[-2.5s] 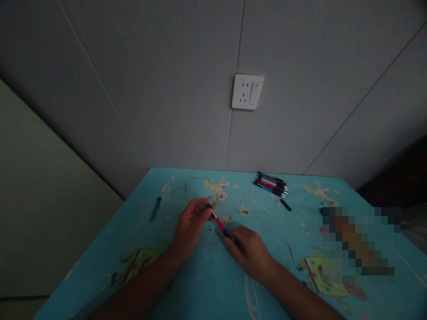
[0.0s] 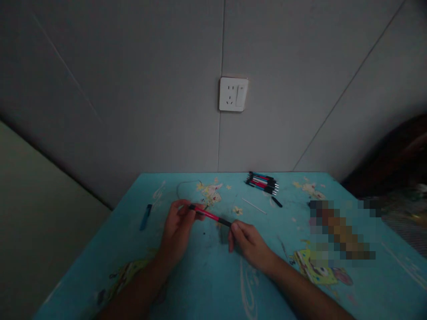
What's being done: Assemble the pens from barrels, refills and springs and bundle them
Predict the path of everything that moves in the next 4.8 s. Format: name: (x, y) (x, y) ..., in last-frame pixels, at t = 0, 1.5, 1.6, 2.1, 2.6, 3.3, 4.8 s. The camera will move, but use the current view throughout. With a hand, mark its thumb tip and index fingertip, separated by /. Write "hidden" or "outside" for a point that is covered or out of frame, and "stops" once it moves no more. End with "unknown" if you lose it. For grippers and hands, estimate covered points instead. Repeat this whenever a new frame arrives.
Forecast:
red pen with black grip: (211, 216) (210, 215) (210, 214) (208, 222) (208, 225) (203, 223) (243, 188)
left hand: (194, 211)/(189, 204) (195, 212)/(187, 205) (193, 211)/(187, 204) (193, 210)/(191, 197) (205, 218)/(193, 194) (201, 211)/(196, 194) (203, 213)/(195, 196)
right hand: (234, 225)/(230, 246) (232, 224)/(226, 232) (229, 229)/(227, 228) (227, 234)/(219, 255) (218, 252)/(214, 269) (232, 228)/(225, 234) (258, 202)/(254, 200)

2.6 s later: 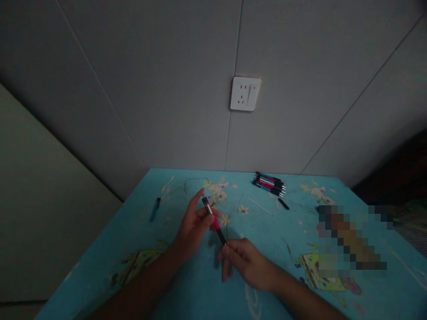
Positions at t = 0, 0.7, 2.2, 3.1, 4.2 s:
red pen with black grip: (215, 222) (209, 219) (250, 188) (265, 195) (263, 196)
blue pen barrel: (155, 210) (155, 210) (155, 210) (155, 210) (189, 199)
black pen grip section: (283, 204) (283, 204) (283, 204) hidden (237, 229)
left hand: (212, 215)/(201, 191) (209, 208)/(203, 191) (209, 210)/(202, 193) (214, 219)/(219, 217) (191, 201)/(192, 195)
right hand: (223, 249)/(218, 265) (238, 227)/(230, 233) (264, 203)/(260, 201) (282, 204)/(284, 203) (236, 230)/(230, 226)

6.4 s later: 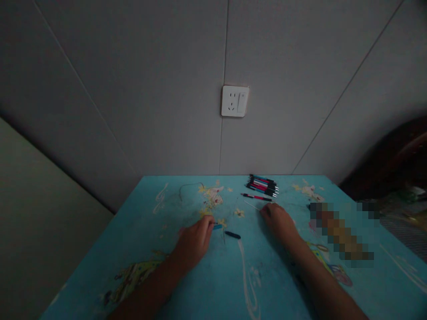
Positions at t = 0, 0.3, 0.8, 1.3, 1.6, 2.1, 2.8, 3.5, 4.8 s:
thin white pen refill: (252, 205) (250, 204) (241, 211) (228, 218) (226, 228) (226, 230) hidden hidden hidden
left hand: (212, 227)/(214, 225) (213, 227)/(216, 227) (214, 228)/(220, 224) (207, 222)/(213, 219) (215, 232)/(223, 229) (216, 232)/(222, 230) (219, 239)/(224, 238) (217, 232)/(218, 229) (215, 231)/(213, 235)
right hand: (264, 211)/(265, 214) (258, 207)/(256, 208) (240, 220)/(239, 221) (243, 222)/(236, 220) (238, 230)/(231, 228) (236, 230)/(233, 231) (228, 242)/(227, 246) (240, 225)/(239, 226) (233, 234)/(232, 227)

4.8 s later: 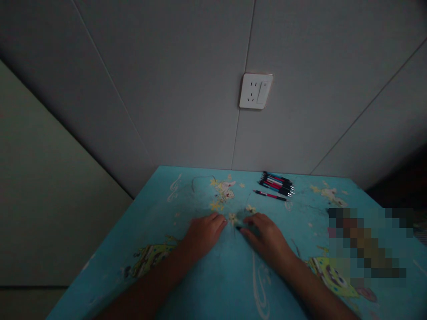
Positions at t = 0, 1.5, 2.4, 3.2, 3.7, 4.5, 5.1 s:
black pen grip section: (242, 229) (238, 232) (236, 234) (235, 233) (233, 226) (233, 224) (235, 227)
left hand: (226, 225)/(224, 228) (228, 234)/(227, 235) (230, 236)/(232, 234) (232, 237)/(231, 235) (228, 230)/(230, 226) (227, 228)/(230, 223) (228, 232)/(232, 224)
right hand: (244, 230)/(243, 223) (238, 239)/(233, 231) (240, 233)/(240, 238) (240, 233)/(243, 242) (253, 212)/(250, 206) (243, 229)/(239, 226) (245, 227)/(241, 224)

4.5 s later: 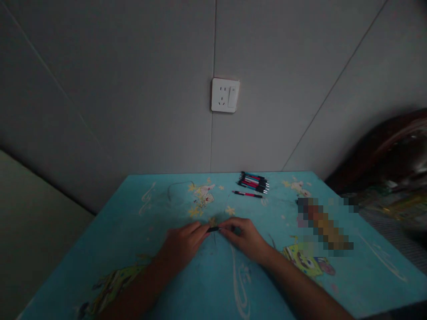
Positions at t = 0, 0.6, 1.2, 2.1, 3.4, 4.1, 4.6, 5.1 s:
blue pen barrel: hidden hidden hidden hidden hidden (207, 228) (205, 213) (201, 222)
black pen grip section: (213, 229) (215, 231) (214, 231) (215, 234) (216, 231) (218, 228) (224, 226) (222, 231)
left hand: (207, 234)/(210, 228) (209, 238)/(212, 228) (208, 237)/(212, 228) (208, 240)/(213, 232) (208, 237)/(214, 229) (206, 233)/(211, 224) (215, 257)/(210, 260) (215, 254)/(216, 260)
right hand: (222, 232)/(219, 230) (224, 230)/(220, 227) (223, 233)/(219, 230) (223, 236)/(224, 241) (224, 231)/(224, 242) (227, 223)/(227, 241) (233, 220)/(228, 244) (233, 227)/(227, 245)

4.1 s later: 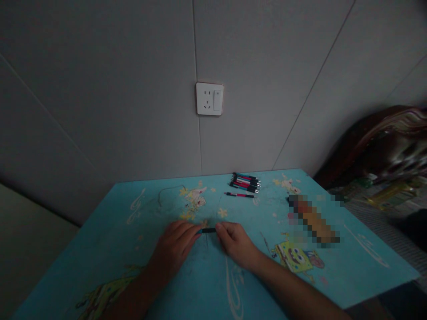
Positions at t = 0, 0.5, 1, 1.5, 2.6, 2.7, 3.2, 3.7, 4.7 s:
blue pen barrel: (198, 231) (194, 217) (190, 225) (190, 230) (189, 218) (189, 219) (179, 232) (207, 220) (217, 243)
black pen grip section: (209, 230) (214, 228) (211, 233) (211, 236) (207, 226) (208, 227) (199, 239) (225, 213) (226, 218)
left hand: (197, 236)/(202, 227) (207, 260)/(201, 263) (206, 257)/(208, 263) (203, 260)/(208, 263) (182, 225)/(175, 209) (181, 222)/(174, 210) (179, 219)/(168, 208) (195, 226)/(201, 218) (211, 269)/(223, 256)
right hand: (217, 225)/(219, 243) (223, 221)/(218, 246) (222, 228)/(217, 247) (222, 230)/(216, 250) (216, 222)/(213, 243) (216, 225)/(211, 243) (208, 239)/(205, 257) (233, 213)/(231, 215) (231, 209)/(224, 213)

